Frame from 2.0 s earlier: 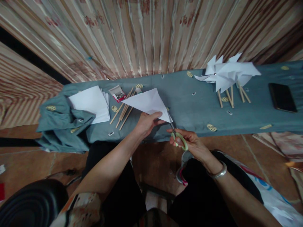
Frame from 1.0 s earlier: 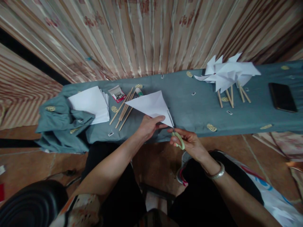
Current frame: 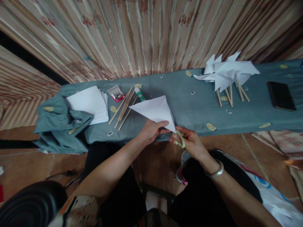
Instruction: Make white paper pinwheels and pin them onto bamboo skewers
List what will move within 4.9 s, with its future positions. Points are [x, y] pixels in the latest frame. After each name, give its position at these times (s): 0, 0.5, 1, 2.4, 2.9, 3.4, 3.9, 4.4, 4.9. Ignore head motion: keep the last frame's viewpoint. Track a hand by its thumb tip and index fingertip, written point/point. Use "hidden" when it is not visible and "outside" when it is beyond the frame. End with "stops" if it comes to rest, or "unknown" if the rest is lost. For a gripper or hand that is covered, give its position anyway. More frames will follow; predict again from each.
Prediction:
creased white paper square: [157, 110] [156, 111] [156, 110] [159, 113] [159, 113] [161, 115] [161, 116] [162, 117] [158, 115]
green-handled scissors: [178, 134] [178, 134] [178, 135] [178, 135] [178, 135] [179, 135] [180, 134] [180, 134] [187, 125]
left hand: [170, 123]/[168, 119] [170, 119]/[166, 115] [167, 114]/[164, 114] [170, 118]/[167, 119] [170, 118]/[166, 119] [170, 121]/[169, 124] [172, 121]/[170, 125] [173, 122]/[173, 128] [168, 120]/[165, 120]
right hand: [171, 137]/[170, 135] [170, 135]/[169, 135] [170, 136]/[167, 136] [168, 140]/[170, 136] [169, 138]/[170, 138] [171, 138]/[170, 136] [172, 137]/[172, 137] [172, 136]/[172, 137] [181, 128]/[180, 125]

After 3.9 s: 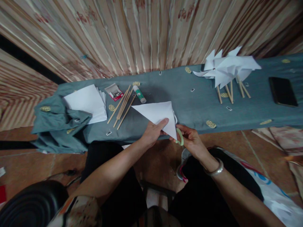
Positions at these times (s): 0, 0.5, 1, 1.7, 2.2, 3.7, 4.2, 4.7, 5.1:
creased white paper square: [160, 114] [160, 116] [157, 113] [152, 116] [149, 117] [148, 118] [153, 124] [157, 117] [156, 117]
green-handled scissors: [179, 132] [179, 132] [186, 123] [196, 107] [194, 104] stops
left hand: [170, 119]/[169, 123] [172, 120]/[172, 126] [167, 118]/[164, 118] [165, 125]/[161, 122] [164, 127]/[159, 123] [161, 129]/[157, 124] [151, 117]/[151, 118] [160, 127]/[143, 106] [163, 128]/[142, 104]
right hand: [171, 135]/[171, 135] [171, 134]/[171, 136] [180, 126]/[179, 123] [193, 111]/[201, 105] [195, 109]/[195, 107] [172, 103]/[170, 105] [160, 112]/[162, 116] [166, 109]/[166, 116] [158, 116]/[159, 116]

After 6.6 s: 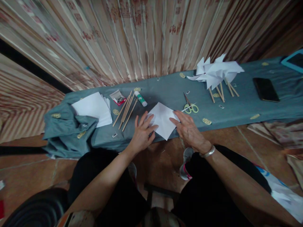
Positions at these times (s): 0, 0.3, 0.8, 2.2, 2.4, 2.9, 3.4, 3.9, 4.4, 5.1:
creased white paper square: [162, 120] [163, 120] [161, 116] [155, 100] [155, 98] [159, 100] [149, 99] [141, 91] [146, 93] [147, 95]
green-handled scissors: [189, 105] [189, 105] [189, 105] [191, 99] [178, 105] [179, 107] [174, 111] [161, 129] stops
left hand: [153, 132]/[158, 128] [151, 121]/[147, 110] [150, 119]/[141, 103] [143, 106]/[134, 95] [143, 105]/[134, 94] [150, 106]/[144, 96] [152, 108]/[143, 98] [144, 102]/[134, 93] [147, 104]/[137, 94] [148, 106]/[137, 94]
right hand: [177, 126]/[169, 120] [178, 126]/[170, 120] [198, 106]/[201, 95] [190, 102]/[189, 101] [175, 108]/[174, 104] [169, 106]/[173, 104] [167, 111]/[165, 110] [153, 133]/[151, 130] stops

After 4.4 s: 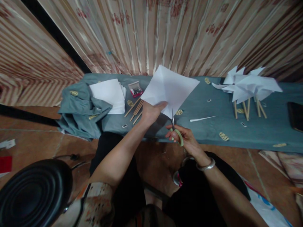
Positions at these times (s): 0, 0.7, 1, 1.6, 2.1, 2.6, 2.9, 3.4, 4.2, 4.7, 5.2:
creased white paper square: [169, 90] [169, 92] [168, 92] [168, 92] [170, 94] [170, 95] [171, 97] [172, 98] [174, 100] stops
left hand: [167, 102]/[159, 89] [167, 104]/[158, 89] [167, 103]/[158, 89] [166, 103]/[158, 89] [168, 105]/[162, 93] [169, 105]/[163, 94] [170, 107]/[165, 98] [170, 108]/[166, 100] [172, 109]/[167, 102] [173, 111]/[168, 103] [174, 111]/[169, 104]

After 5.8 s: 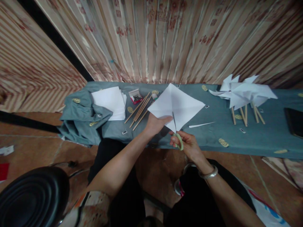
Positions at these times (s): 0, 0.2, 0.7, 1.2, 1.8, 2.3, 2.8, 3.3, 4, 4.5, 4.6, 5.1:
creased white paper square: [174, 107] [174, 107] [173, 106] [173, 106] [166, 103] [181, 123] [186, 108] [173, 105] [165, 95] [167, 96] stops
green-handled scissors: [177, 134] [177, 134] [177, 134] [177, 134] [189, 143] [211, 122] [212, 120] [195, 119] [183, 137] [180, 136] stops
left hand: [173, 118]/[169, 111] [173, 118]/[168, 111] [172, 117]/[168, 111] [172, 117]/[168, 111] [165, 113]/[156, 100] [172, 132]/[172, 120] [173, 113]/[173, 111] [173, 108]/[170, 106] [157, 96]/[155, 94] [160, 97]/[156, 93] [160, 97]/[156, 94] [160, 99]/[155, 95]
right hand: [171, 137]/[168, 136] [170, 137]/[168, 136] [170, 138]/[169, 135] [170, 138]/[170, 136] [187, 149]/[182, 147] [200, 124]/[198, 123] [198, 119]/[199, 117] [183, 118]/[185, 116] [181, 139]/[173, 141] [176, 139]/[171, 141] stops

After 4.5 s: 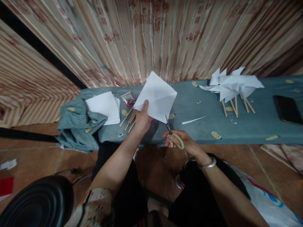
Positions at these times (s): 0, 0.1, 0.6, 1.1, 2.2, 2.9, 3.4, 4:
creased white paper square: [156, 97] [157, 98] [157, 98] [157, 98] [158, 100] [160, 102] stops
left hand: [149, 98]/[146, 95] [149, 99]/[146, 96] [150, 101]/[146, 96] [149, 101]/[145, 97] [151, 102]/[149, 98] [153, 103]/[151, 99] [152, 105]/[150, 99] [154, 105]/[153, 101]

